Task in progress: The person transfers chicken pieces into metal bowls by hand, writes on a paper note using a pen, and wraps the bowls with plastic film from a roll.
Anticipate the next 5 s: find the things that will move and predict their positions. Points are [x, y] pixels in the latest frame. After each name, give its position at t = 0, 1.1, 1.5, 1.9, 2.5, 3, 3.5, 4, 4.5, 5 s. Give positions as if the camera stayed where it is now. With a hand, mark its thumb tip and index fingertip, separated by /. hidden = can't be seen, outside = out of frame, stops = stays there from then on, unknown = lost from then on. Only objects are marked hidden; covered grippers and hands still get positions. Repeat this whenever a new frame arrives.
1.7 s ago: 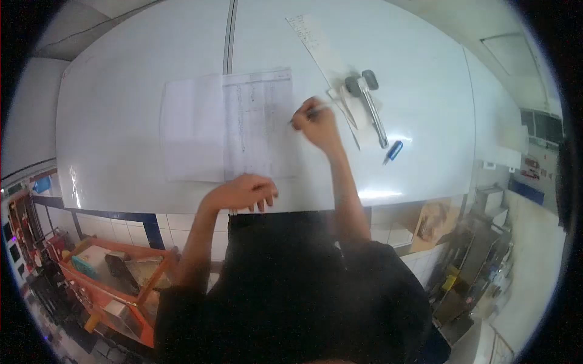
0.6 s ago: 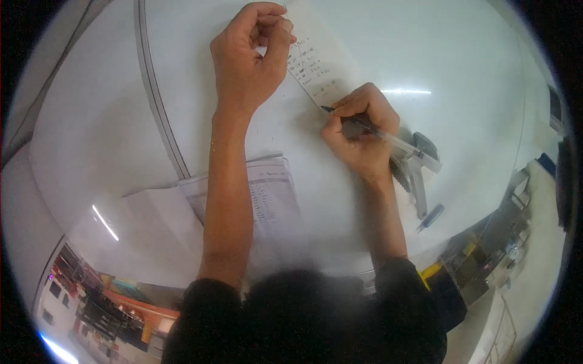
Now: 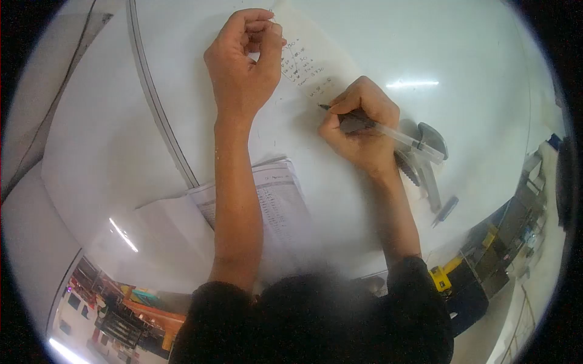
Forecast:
pen with clear barrel: [381, 130] [383, 131] [383, 129] [383, 127] [388, 125] [394, 124] [384, 137] [386, 135] [387, 134] [392, 133]
right hand: [333, 112]/[343, 113] [336, 112]/[348, 112] [336, 108]/[347, 110] [338, 107]/[350, 109] [345, 103]/[355, 103] [349, 100]/[359, 101] [336, 115]/[348, 115] [341, 111]/[351, 115] [341, 110]/[353, 113] [346, 105]/[358, 108]

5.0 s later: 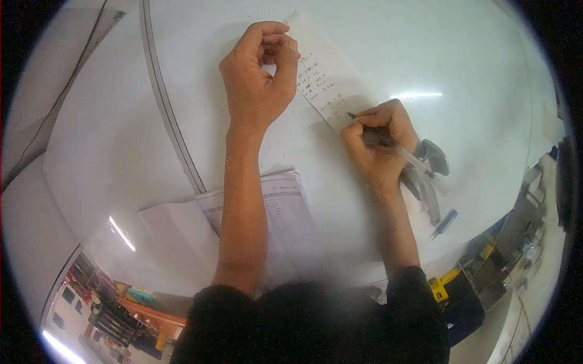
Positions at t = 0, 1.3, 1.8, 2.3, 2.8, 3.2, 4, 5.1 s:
pen with clear barrel: [400, 150] [317, 274] hidden hidden hidden hidden hidden hidden
yellow roll of plastic film: hidden hidden hidden [162, 342] [162, 342] [162, 342] [162, 342] [152, 354]
left hand: [292, 43]/[289, 34] [222, 46]/[247, 29] [185, 350]/[184, 348] [193, 340]/[192, 337] [160, 332]/[161, 330] [147, 332]/[147, 331] [146, 341]/[147, 343] [146, 362]/[149, 363]
right hand: [358, 122]/[370, 125] [306, 273]/[313, 260] [257, 281]/[267, 267] [171, 308]/[174, 306] [118, 305]/[114, 300] [134, 318]/[132, 316] [129, 321]/[129, 321] [134, 338]/[135, 338]

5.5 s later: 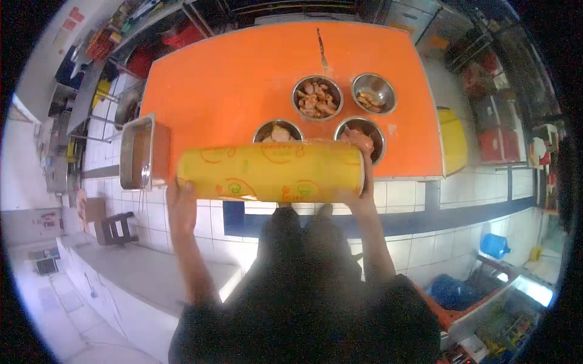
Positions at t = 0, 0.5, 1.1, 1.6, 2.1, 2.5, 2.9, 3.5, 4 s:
yellow roll of plastic film: [271, 172] [241, 206] [221, 211] [220, 207] [224, 212] [228, 211] [232, 214] stops
left hand: [196, 179]/[194, 170] [168, 203]/[165, 190] [171, 211]/[173, 207] [177, 212]/[178, 209] [189, 221]/[185, 218] [202, 224]/[197, 221] [210, 227]/[202, 223] [217, 231]/[211, 224] [218, 234]/[213, 225]
right hand: [334, 190]/[352, 145] [284, 229]/[294, 205] [273, 208]/[277, 207] [250, 204]/[253, 201] [243, 209]/[243, 209] [242, 210]/[244, 212] [241, 205]/[242, 209] [232, 210]/[235, 213] [223, 209]/[227, 214]

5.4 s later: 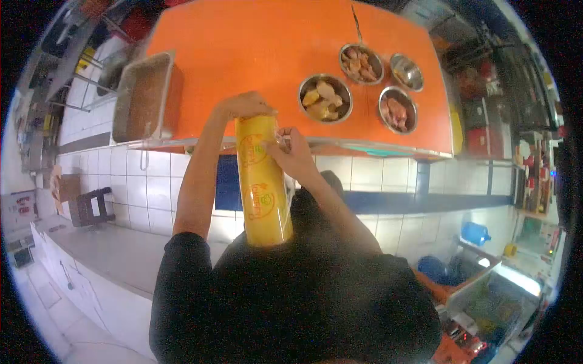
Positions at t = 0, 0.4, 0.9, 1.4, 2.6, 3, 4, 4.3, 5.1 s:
yellow roll of plastic film: [262, 179] [259, 165] [274, 157] [316, 116] [302, 86] [297, 89] [304, 94] [308, 93] [313, 91]
left hand: [273, 114]/[258, 119] [233, 102]/[250, 101] [234, 98]/[243, 101] [285, 75]/[285, 83] [313, 48]/[302, 55] [313, 49]/[302, 57] [318, 46]/[306, 58] [323, 47]/[311, 58] [315, 39]/[307, 48]
right hand: [268, 143]/[275, 137] [253, 142]/[260, 130] [305, 108]/[312, 100] [371, 95]/[373, 102] [351, 100]/[341, 106] [351, 109]/[343, 112] [350, 120]/[346, 121] [347, 126]/[346, 124] [350, 89]/[351, 93]

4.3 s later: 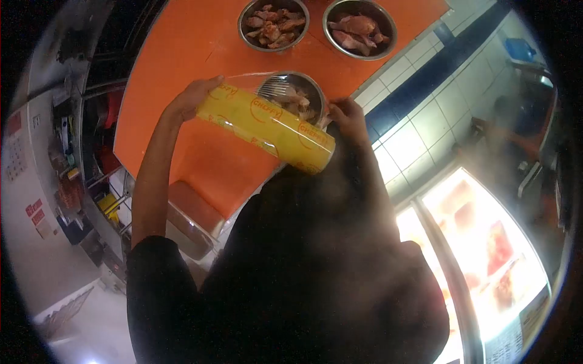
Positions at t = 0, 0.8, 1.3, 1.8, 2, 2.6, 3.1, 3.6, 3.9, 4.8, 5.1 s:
yellow roll of plastic film: [266, 126] [267, 120] [255, 131] [252, 128] [253, 127] [256, 118] [250, 120] [249, 115] [236, 120] [240, 130] [239, 129]
left hand: [222, 76]/[229, 91] [207, 81]/[216, 88] [206, 80]/[207, 99] [211, 73]/[210, 90] [208, 74]/[208, 84] [192, 85]/[198, 97] [186, 88]/[192, 101] [216, 110]/[214, 106] [287, 160]/[244, 137] [266, 170]/[248, 165] [270, 167]/[256, 163]
right hand: [330, 105]/[328, 101] [294, 72]/[300, 70] [298, 75]/[304, 73] [301, 77]/[308, 77] [300, 77]/[307, 77] [300, 75]/[307, 76] [303, 76]/[308, 76] [300, 76]/[308, 77] stops

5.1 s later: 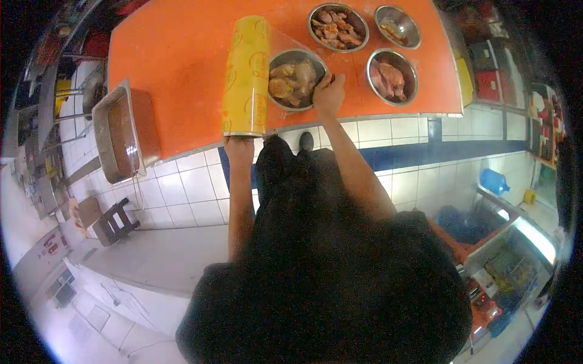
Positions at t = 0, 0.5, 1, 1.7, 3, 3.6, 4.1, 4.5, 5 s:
left hand: [246, 127]/[236, 115] [229, 125]/[226, 116] [234, 121]/[228, 108] [216, 105]/[218, 99] [215, 104]/[223, 101] [222, 112]/[221, 104] [229, 93]/[217, 82] [256, 60]/[246, 63] [260, 57]/[244, 53]
right hand: [327, 72]/[332, 79] [327, 72]/[330, 79] [328, 74]/[331, 79] [330, 75]/[334, 81] [323, 75]/[329, 78] [326, 74]/[331, 78] [324, 78]/[331, 83] [316, 80]/[312, 83] [301, 106]/[297, 107]

